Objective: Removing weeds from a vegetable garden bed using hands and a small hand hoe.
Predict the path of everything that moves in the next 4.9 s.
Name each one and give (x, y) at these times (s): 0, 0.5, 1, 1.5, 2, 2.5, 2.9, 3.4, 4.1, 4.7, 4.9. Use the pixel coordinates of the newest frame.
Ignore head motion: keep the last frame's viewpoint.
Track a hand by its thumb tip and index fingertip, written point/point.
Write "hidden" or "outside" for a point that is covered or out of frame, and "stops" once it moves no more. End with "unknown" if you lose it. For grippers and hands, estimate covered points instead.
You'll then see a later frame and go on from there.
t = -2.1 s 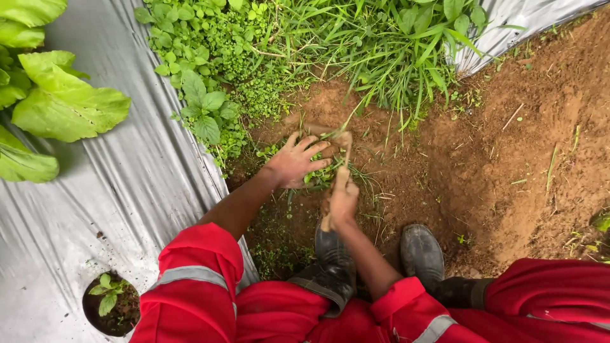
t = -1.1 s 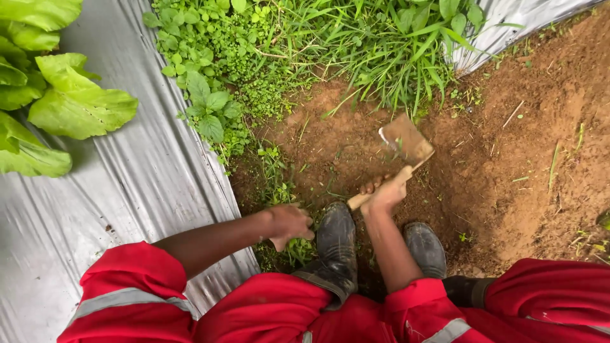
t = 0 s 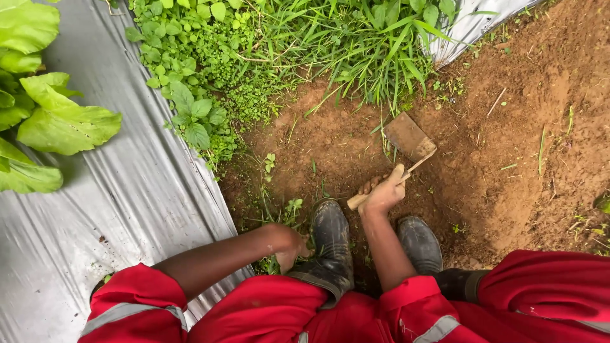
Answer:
small hand hoe: (414, 165) (371, 167) (450, 155) (445, 159) (419, 143) (516, 67) (413, 60) (389, 55) (467, 73) (407, 141) (409, 141)
bunch of small leafy weeds: (286, 238) (293, 224) stops
clump of grassy weeds: (374, 57) (374, 57) (374, 57) (373, 46) (353, 54) (349, 47) (345, 51) (346, 54) (340, 62) (347, 45) (358, 61)
left hand: (283, 275)/(307, 256) (341, 129)/(332, 128) (402, 124)/(412, 111) (397, 44)/(398, 3) (340, 54)/(361, 41) (362, 49)/(348, 46) (347, 57)/(343, 54) (344, 62)/(343, 61) (332, 76)/(332, 72) (345, 38)/(336, 45) (394, 63)/(353, 44)
right hand: (402, 167)/(387, 178) (362, 177)/(348, 190) (427, 162)/(414, 173) (409, 163)/(407, 172) (394, 154)/(389, 168) (422, 64)/(405, 78) (379, 85)/(372, 98) (353, 81)/(353, 98) (380, 72)/(380, 75) (369, 161)/(366, 172) (371, 158)/(368, 172)

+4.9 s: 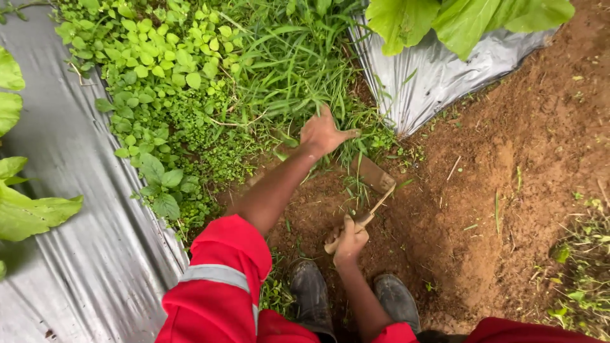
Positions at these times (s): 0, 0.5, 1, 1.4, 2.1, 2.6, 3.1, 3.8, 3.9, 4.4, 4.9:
small hand hoe: (381, 199) (507, 185) (358, 129) (519, 179) (375, 141) (434, 144) (362, 136) (371, 170) (379, 178) (443, 152) (440, 148)
clump of grassy weeds: (330, 129) (322, 123) (309, 136) (331, 137) (326, 131) (323, 129) (316, 138) (310, 146) (310, 149) (318, 151) (323, 145)
left hand: (363, 132)/(325, 110) (324, 123)/(322, 120) (301, 152)/(306, 148) (368, 149)/(325, 126) (323, 138)/(319, 130) (319, 141)/(317, 134) (306, 148)/(306, 138) (299, 152)/(301, 145) (296, 154)/(298, 148) (336, 165)/(316, 140) (332, 157)/(321, 131)
right hand: (347, 216)/(345, 230) (385, 171)/(372, 174) (335, 166)/(334, 180) (407, 182)/(399, 184) (345, 163)/(340, 166) (362, 150)/(355, 158) (336, 178)/(335, 187) (336, 203)/(343, 221) (338, 211)/(341, 226) (368, 172)/(364, 182) (371, 171)/(368, 184)

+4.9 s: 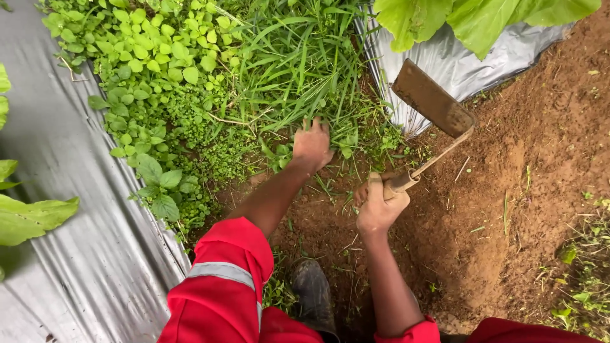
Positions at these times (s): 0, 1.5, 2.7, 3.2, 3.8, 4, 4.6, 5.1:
small hand hoe: (448, 149) (360, 117) (364, 151) (341, 116) (357, 151) (332, 109) (330, 129) (335, 125)
clump of grassy weeds: (324, 141) (311, 138) (305, 158) (303, 162) (304, 176) stops
left hand: (334, 153)/(322, 126) (303, 139)/(307, 133) (297, 153)/(304, 144) (297, 168)/(300, 146) (297, 187)/(302, 159) (296, 189)/(301, 160) (307, 193)/(314, 159) (307, 196)/(317, 157)
right hand: (375, 172)/(372, 185) (329, 150)/(325, 156) (341, 190)/(342, 198) (324, 154)/(329, 162) (335, 187)/(339, 199) (328, 126)/(327, 143) (332, 148)/(328, 163) (336, 144)/(330, 160)

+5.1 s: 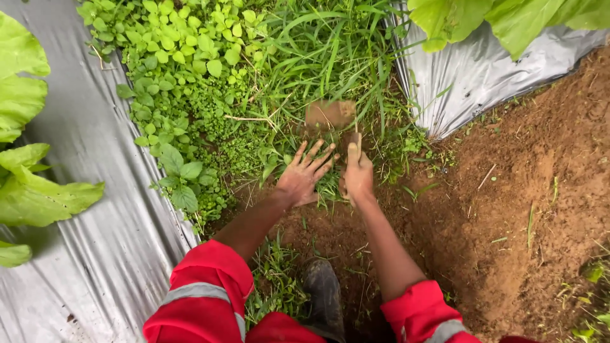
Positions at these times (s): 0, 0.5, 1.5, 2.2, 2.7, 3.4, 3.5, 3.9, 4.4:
small hand hoe: (355, 126) (349, 117) (358, 175) (371, 162) (323, 192) (358, 183) (359, 178) (347, 184) (341, 179)
clump of grassy weeds: (323, 176) (322, 178) (324, 189) (278, 239) (232, 269) (235, 265) (236, 257) (280, 253) hidden
left hand: (321, 196)/(334, 158) (324, 196)/(336, 157) (317, 200)/(343, 167) (286, 262)/(302, 241) (257, 311)/(267, 302) (252, 312)/(267, 292) (254, 293)/(264, 273) (358, 152)/(339, 138) (354, 90)/(347, 97)
right hand: (354, 145)/(347, 162) (353, 134)/(346, 152) (351, 202)/(340, 215) (366, 186)/(356, 197) (330, 228)/(327, 240) (366, 205)/(359, 209) (368, 202)/(360, 210) (361, 194)/(350, 213) (427, 165)/(393, 169)

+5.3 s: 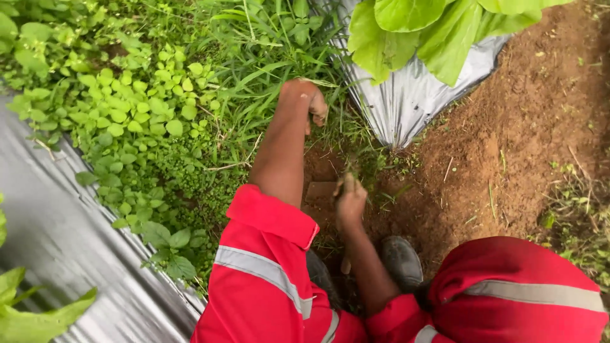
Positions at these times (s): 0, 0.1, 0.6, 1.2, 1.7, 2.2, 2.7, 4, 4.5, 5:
left hand: (321, 121)/(313, 130) (314, 122)/(313, 130) (295, 129)/(297, 131) (307, 121)/(306, 126) (313, 118)/(312, 123) (301, 115)/(311, 121) (327, 119)/(307, 98) (316, 126)/(308, 122) (319, 121)/(313, 118) (320, 123)/(313, 123)
right hand: (352, 174)/(338, 186) (342, 172)/(330, 185) (368, 162)/(350, 177) (368, 133)/(359, 140) (347, 152)/(336, 162) (358, 125)/(349, 132) (353, 157)/(345, 162) (326, 178)/(324, 195) (367, 148)/(358, 149) (314, 170)/(318, 176)

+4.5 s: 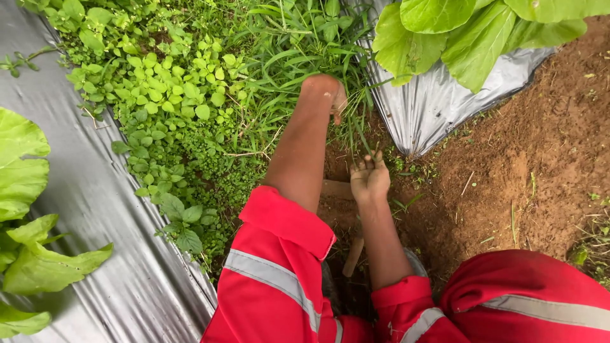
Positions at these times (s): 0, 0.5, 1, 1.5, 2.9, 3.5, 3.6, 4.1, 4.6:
small hand hoe: (343, 193) (343, 193) (343, 193) (343, 193) (339, 216) (363, 163) (345, 159) (336, 156) (346, 161)
left hand: (338, 121)/(333, 118) (338, 124)/(332, 122) (319, 118)/(323, 124) (322, 120)/(323, 121) (359, 84)/(358, 63) (309, 86)/(335, 69) (301, 85)/(333, 71) (320, 73)/(331, 62) (311, 84)/(324, 81)
right hand: (383, 153)/(373, 153) (326, 168)/(329, 175) (361, 149)/(352, 148) (362, 109)/(350, 117) (343, 221)/(343, 229) (380, 147)/(364, 172) (371, 145)/(357, 159) (365, 146)/(351, 165) (364, 143)/(348, 158)

